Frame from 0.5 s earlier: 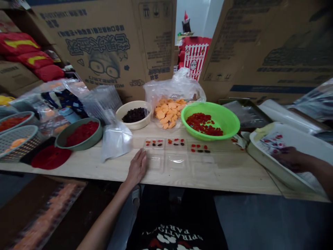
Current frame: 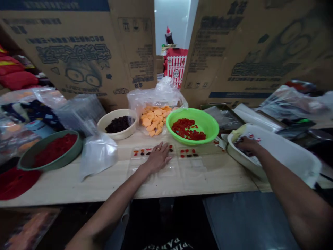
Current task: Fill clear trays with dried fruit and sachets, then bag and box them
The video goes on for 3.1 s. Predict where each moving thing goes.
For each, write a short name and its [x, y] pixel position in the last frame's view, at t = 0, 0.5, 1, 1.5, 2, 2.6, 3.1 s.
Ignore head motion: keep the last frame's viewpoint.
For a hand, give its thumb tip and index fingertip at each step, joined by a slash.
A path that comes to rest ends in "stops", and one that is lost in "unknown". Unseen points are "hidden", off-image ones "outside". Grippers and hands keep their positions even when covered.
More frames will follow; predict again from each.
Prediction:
bunch of white and red sachets: hidden hidden [164, 158] [153, 163] [172, 153] [179, 152] [170, 156]
small white and red sachet: hidden hidden hidden [133, 162] [142, 161] [147, 157] [145, 157]
left hand: [169, 157]/[169, 147] [171, 152]/[171, 148] [159, 150]/[163, 150] [127, 162]/[130, 156] [137, 163]/[140, 160] [146, 160]/[146, 153] [142, 161]/[147, 156]

